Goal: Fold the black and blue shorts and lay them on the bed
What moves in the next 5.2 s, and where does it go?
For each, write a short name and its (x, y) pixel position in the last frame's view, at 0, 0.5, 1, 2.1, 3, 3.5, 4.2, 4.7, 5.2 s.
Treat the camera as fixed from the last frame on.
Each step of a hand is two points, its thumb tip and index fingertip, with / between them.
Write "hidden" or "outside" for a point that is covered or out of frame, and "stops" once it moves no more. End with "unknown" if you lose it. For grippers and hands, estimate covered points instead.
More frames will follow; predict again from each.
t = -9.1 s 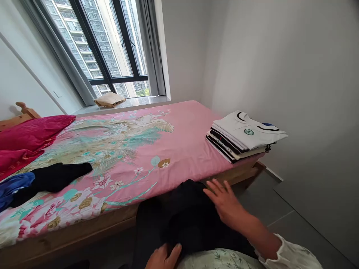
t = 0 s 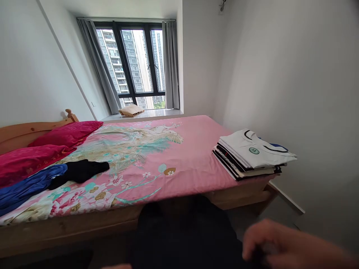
black shorts with blue label: (196, 241) (191, 237) (185, 232) (179, 202) (180, 197) (190, 191) (205, 170) (202, 185) (197, 184)

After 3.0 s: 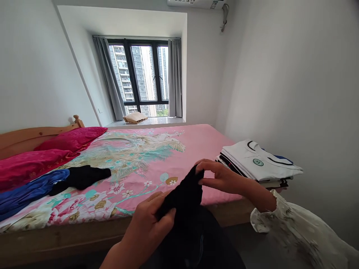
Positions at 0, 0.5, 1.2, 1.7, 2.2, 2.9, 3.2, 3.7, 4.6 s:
black shorts with blue label: (185, 209) (195, 204) (210, 182) (208, 198) (203, 196) (201, 168) (180, 185) (164, 171) (181, 179)
left hand: (172, 208)/(177, 207) (197, 228)/(200, 205) (155, 199)/(160, 197) unknown
right hand: (200, 181)/(195, 173) (202, 196)/(200, 212) (227, 154)/(228, 152) (243, 157)/(232, 154) (241, 156)/(246, 154) (239, 139)/(241, 132) (222, 144)/(218, 141) (205, 175)/(199, 171) (202, 172)/(202, 172)

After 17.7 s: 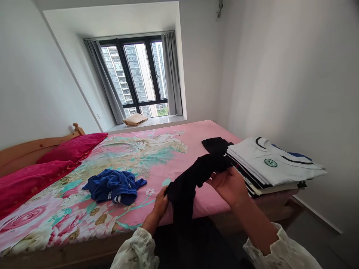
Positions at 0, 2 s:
plain black shorts: (190, 184) (201, 246)
left hand: (171, 194)/(173, 188) (180, 222)/(182, 224)

